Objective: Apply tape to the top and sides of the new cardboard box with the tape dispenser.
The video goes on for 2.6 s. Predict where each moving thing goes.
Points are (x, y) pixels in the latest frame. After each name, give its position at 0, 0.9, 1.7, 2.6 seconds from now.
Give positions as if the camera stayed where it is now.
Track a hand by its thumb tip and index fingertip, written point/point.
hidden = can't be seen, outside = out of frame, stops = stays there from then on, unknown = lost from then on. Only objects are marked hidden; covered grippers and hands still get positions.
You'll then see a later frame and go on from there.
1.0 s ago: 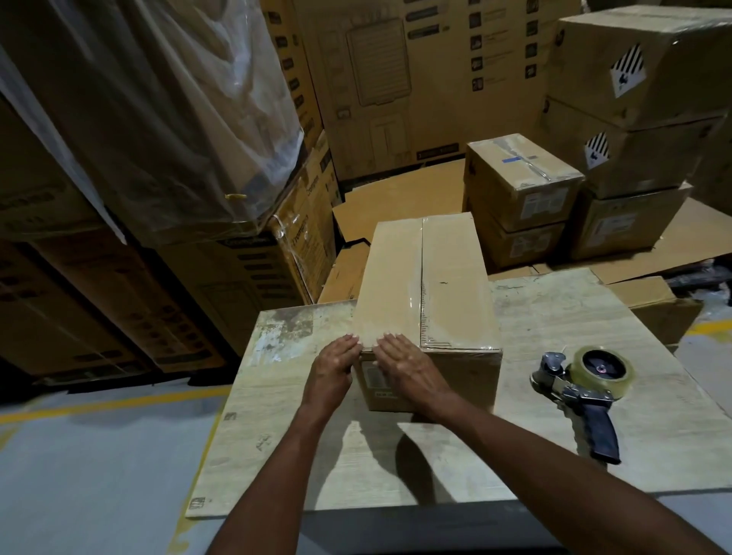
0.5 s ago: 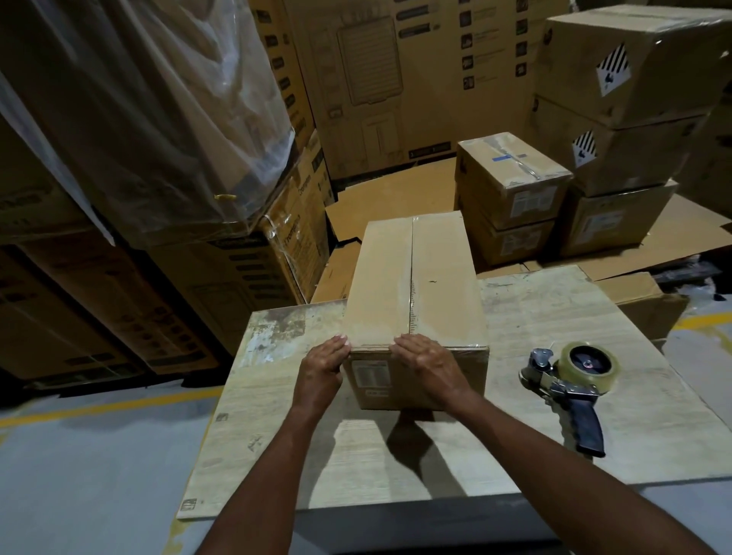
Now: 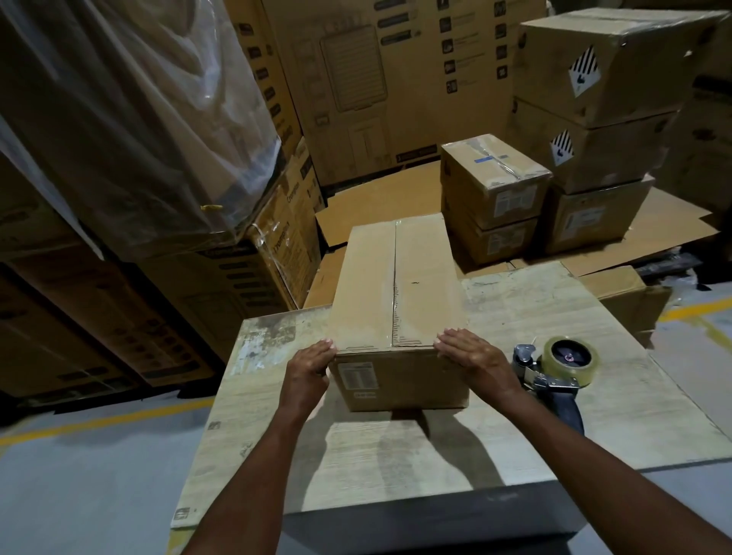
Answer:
long plain taped cardboard box: (398, 307) (399, 310) (392, 311) (398, 354)
left hand: (311, 381)/(333, 352) (350, 343)/(344, 347) (362, 297)/(338, 287) (369, 340)/(334, 326)
right hand: (451, 365)/(438, 345) (458, 325)/(447, 313) (423, 285)/(437, 269) (433, 326)/(445, 303)

